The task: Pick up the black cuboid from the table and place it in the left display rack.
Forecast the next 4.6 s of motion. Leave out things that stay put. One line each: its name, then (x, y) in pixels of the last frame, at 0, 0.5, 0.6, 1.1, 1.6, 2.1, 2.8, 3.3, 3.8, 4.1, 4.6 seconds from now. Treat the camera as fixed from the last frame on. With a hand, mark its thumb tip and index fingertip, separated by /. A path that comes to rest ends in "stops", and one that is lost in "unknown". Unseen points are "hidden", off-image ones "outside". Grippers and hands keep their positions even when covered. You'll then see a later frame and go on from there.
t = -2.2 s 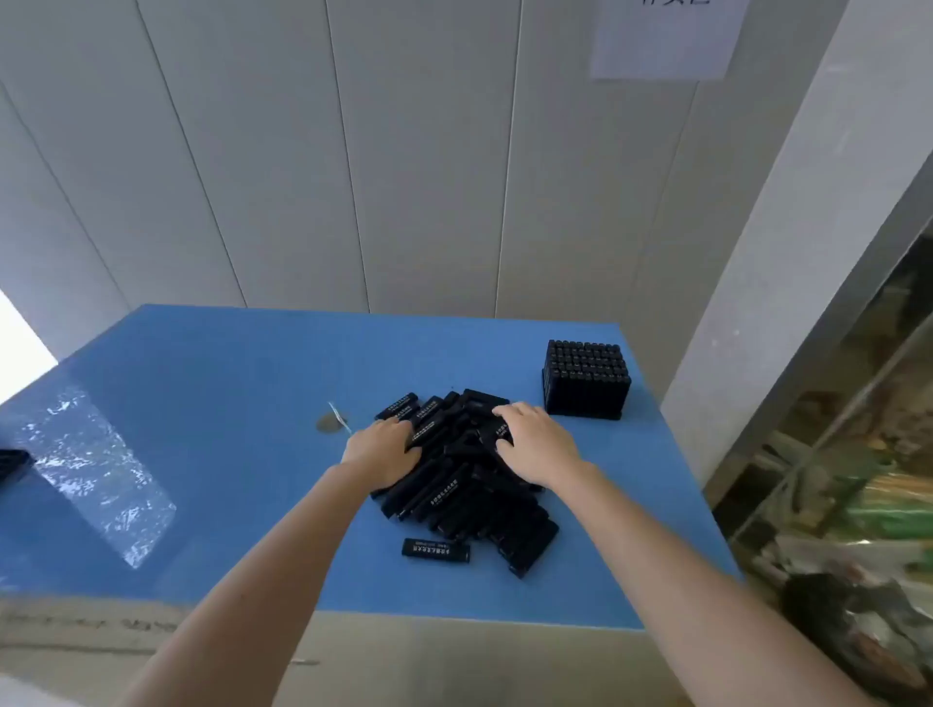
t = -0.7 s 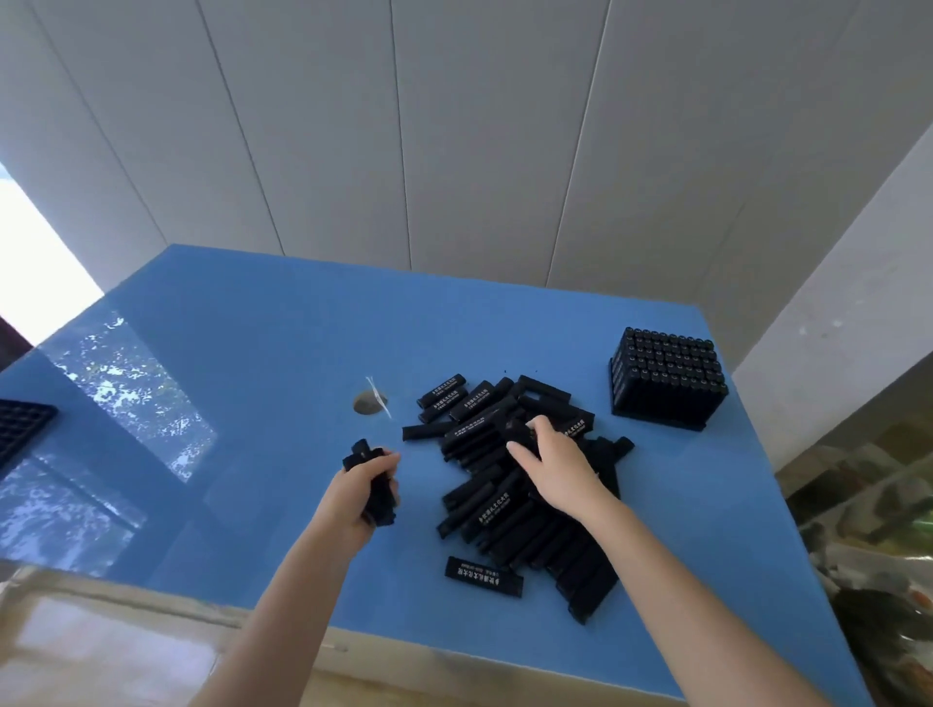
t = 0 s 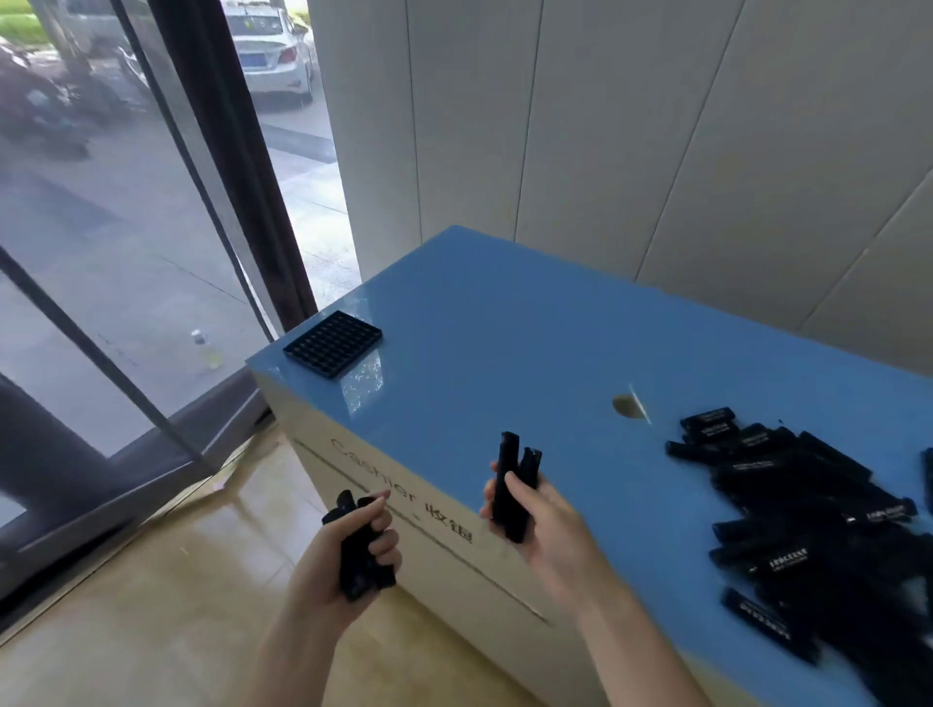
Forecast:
black cuboid lighter: (525, 488) (316, 426) (300, 407) (310, 319) (333, 286) (323, 288) (317, 283) stops
black cuboid lighter: (506, 475) (300, 418) (285, 399) (263, 299) (274, 288) (271, 273) (278, 272) (311, 279) (340, 291) (338, 294) (326, 285)
black cuboid lighter: (362, 542) (232, 447) (238, 419) (242, 320) (250, 293) (251, 277) (260, 276) (281, 280) (278, 284) (275, 281) (287, 291)
black cuboid lighter: (356, 548) (225, 451) (229, 424) (236, 321) (244, 292) (244, 276) (252, 274) (272, 278) stops
black cuboid lighter: (350, 554) (220, 455) (224, 428) (232, 323) (240, 294) (241, 276) (249, 274) (269, 278) stops
left hand: (389, 506)/(388, 501) (271, 407)/(259, 414) (276, 379)/(267, 391) (271, 299)/(252, 306) (276, 278)/(266, 281) (274, 265)/(266, 266) (283, 263)/(273, 265) (302, 268)/(302, 273) (293, 274)/(301, 275) (292, 270)/(297, 273) (292, 261)/(304, 273)
right hand: (504, 474)/(486, 468) (302, 411)/(285, 417) (286, 391)/(274, 396) (306, 300)/(301, 314) (338, 285)/(343, 280) (329, 287)/(334, 282) (315, 267)/(324, 262) (306, 276)/(312, 275) (347, 287)/(352, 283) (340, 288)/(346, 285) (320, 271)/(329, 265)

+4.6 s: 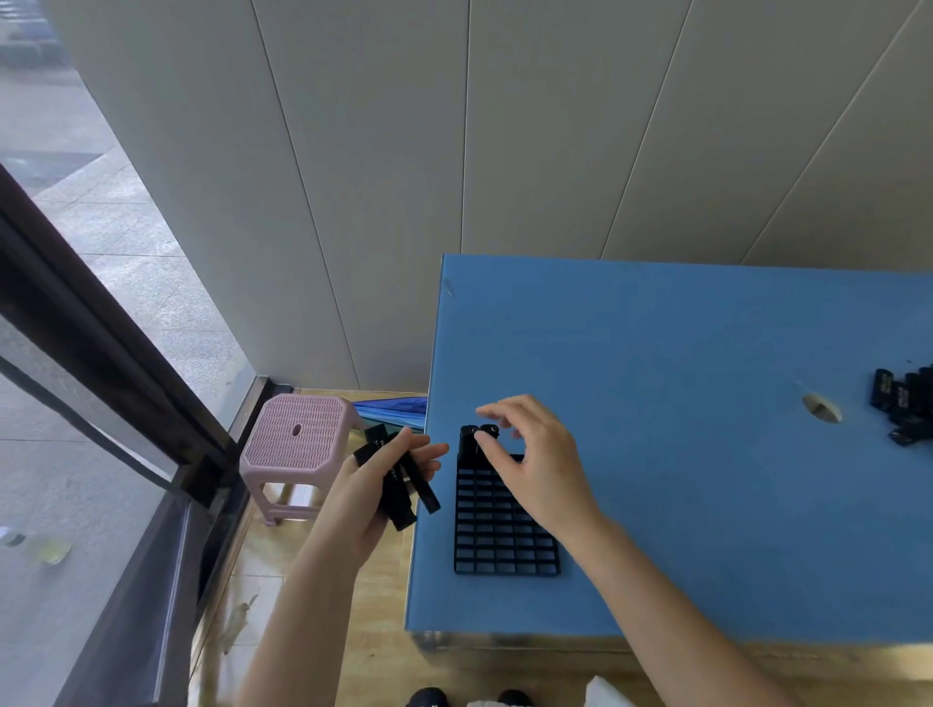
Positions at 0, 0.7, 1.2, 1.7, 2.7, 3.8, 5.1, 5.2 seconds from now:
black cuboid lighter: (418, 480) (455, 462) (527, 448) (519, 441) (506, 444) stops
black cuboid lighter: (391, 480) (383, 484) (372, 485) (384, 491) (417, 474) (538, 445) (525, 444) (525, 444)
black cuboid lighter: (382, 485) (375, 490) (366, 495) (376, 500) (410, 490) (394, 487) (481, 470) (489, 471)
left hand: (409, 431)/(428, 437) (414, 432)/(429, 450) (403, 440)/(411, 461) (408, 476)/(403, 474) (426, 430)/(433, 457) (405, 456)/(412, 461) (463, 462)/(478, 451) (466, 464)/(477, 455)
right hand: (478, 429)/(476, 410) (461, 462)/(457, 460) (545, 430)/(528, 442) (526, 430)/(521, 418) (438, 492)/(448, 487) (549, 439)/(547, 428) (497, 457)/(477, 478) (507, 462)/(492, 469)

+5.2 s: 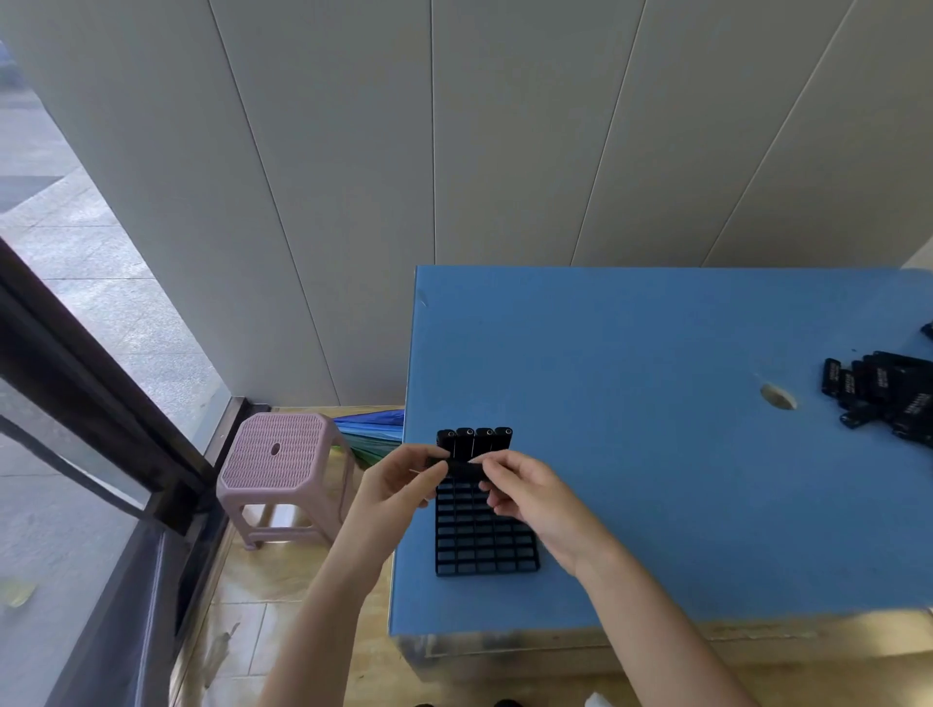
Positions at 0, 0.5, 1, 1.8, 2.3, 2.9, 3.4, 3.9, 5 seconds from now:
black cuboid lighter: (464, 471) (536, 447) (518, 446) stops
left hand: (442, 466)/(453, 456) (415, 461)/(414, 453) (419, 462)/(415, 447) (576, 491)/(573, 479) outside outside outside outside outside
right hand: (482, 462)/(468, 469) (544, 438)/(544, 428) (521, 438)/(514, 424) (679, 518)/(679, 488) outside outside outside outside outside

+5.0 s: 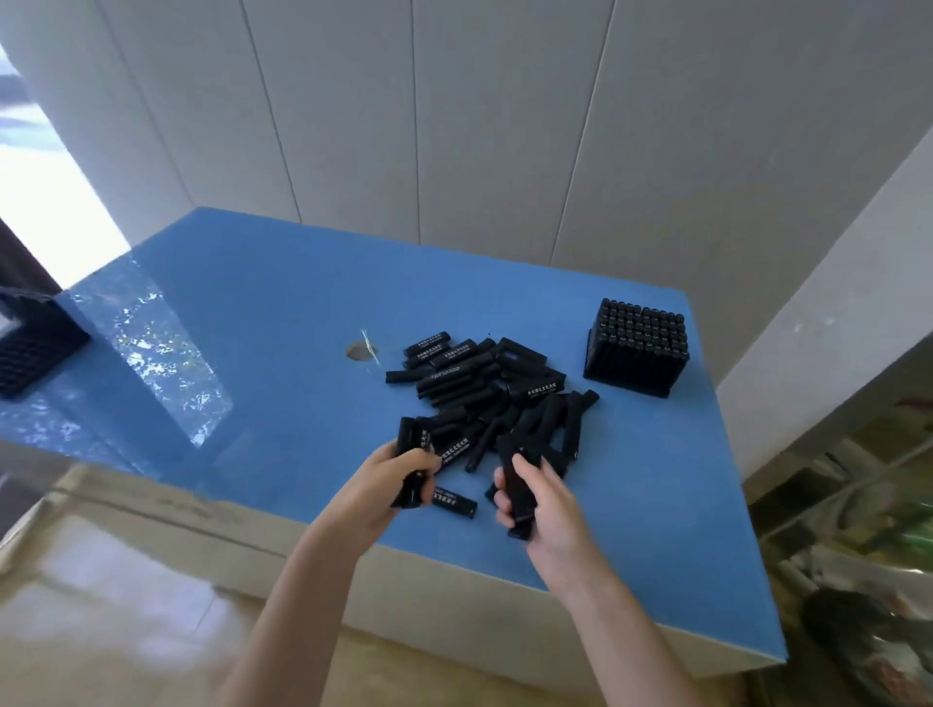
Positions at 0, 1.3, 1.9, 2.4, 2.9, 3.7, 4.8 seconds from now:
black cuboid lighter: (522, 484) outside (6, 329) outside stops
black cuboid lighter: (512, 475) outside outside outside outside outside outside
black cuboid lighter: (418, 464) outside outside outside outside outside outside
black cuboid lighter: (410, 461) outside outside outside outside outside outside
black cuboid lighter: (404, 459) outside outside outside outside outside outside
left hand: (439, 459)/(432, 468) outside outside outside outside outside outside
right hand: (508, 459)/(505, 463) outside outside outside outside outside outside

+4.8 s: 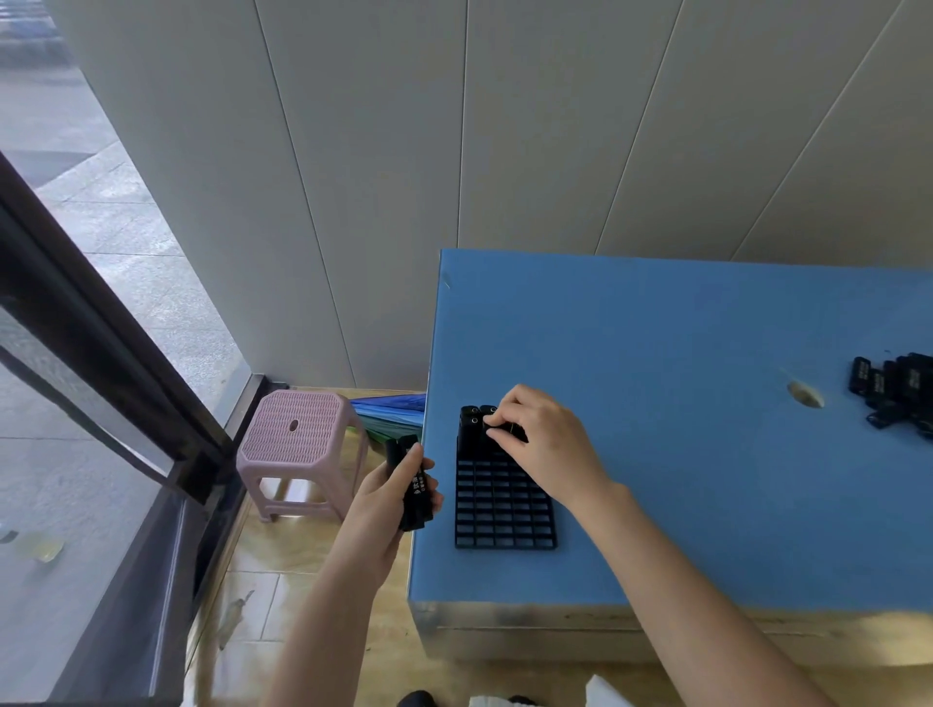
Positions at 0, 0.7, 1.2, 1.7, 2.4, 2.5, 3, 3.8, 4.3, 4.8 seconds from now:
black cuboid lighter: (417, 481) (448, 464) (472, 457) (522, 439) (506, 435) stops
black cuboid lighter: (408, 484) (428, 473) (428, 478) (417, 489) (427, 496) (428, 493) (449, 482) (538, 433) (524, 435) (524, 436)
black cuboid lighter: (401, 485) (416, 475) (421, 481) (410, 491) (408, 496) (409, 493) (427, 486) (421, 496) (423, 500) (443, 483)
left hand: (421, 446)/(435, 462) (456, 434)/(461, 458) (463, 442)/(459, 467) (440, 459)/(454, 464) (436, 446)/(450, 480) (435, 444)/(450, 476) (454, 436)/(474, 448) (437, 444)/(436, 469) (428, 444)/(439, 471) (457, 453)/(455, 472)
right hand: (487, 425)/(489, 422) (445, 478)/(448, 479) (492, 459)/(483, 466) (532, 431)/(538, 419) (507, 423)/(502, 413) (509, 425)/(495, 424) (473, 473)/(444, 506) (546, 434)/(542, 421) (524, 429)/(523, 421) (514, 446)/(497, 466)

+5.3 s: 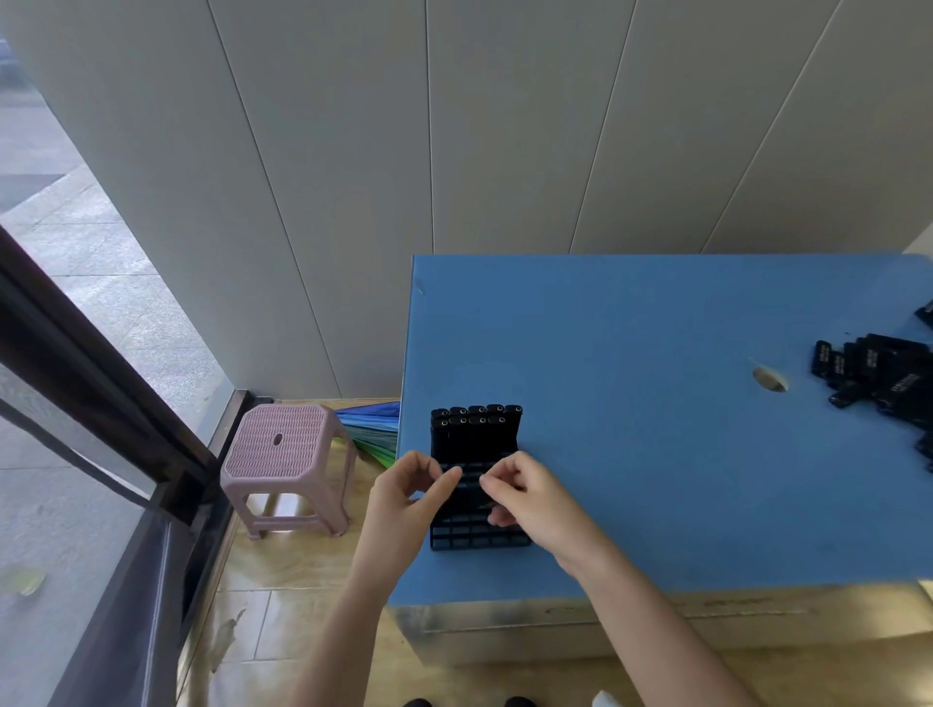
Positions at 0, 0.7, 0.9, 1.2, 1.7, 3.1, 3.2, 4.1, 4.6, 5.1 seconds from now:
black cuboid lighter: (468, 485) (520, 435) (513, 435) (513, 434) (513, 434) hidden hidden hidden hidden hidden
left hand: (457, 469)/(442, 489) (437, 483)/(428, 469) (435, 484)/(426, 470) (424, 488)/(418, 476) (616, 512)/(603, 498) outside outside outside outside outside
right hand: (481, 472)/(486, 480) (521, 434)/(522, 424) (512, 432)/(509, 425) (516, 435)/(507, 414) (714, 532)/(699, 505) outside outside outside outside outside

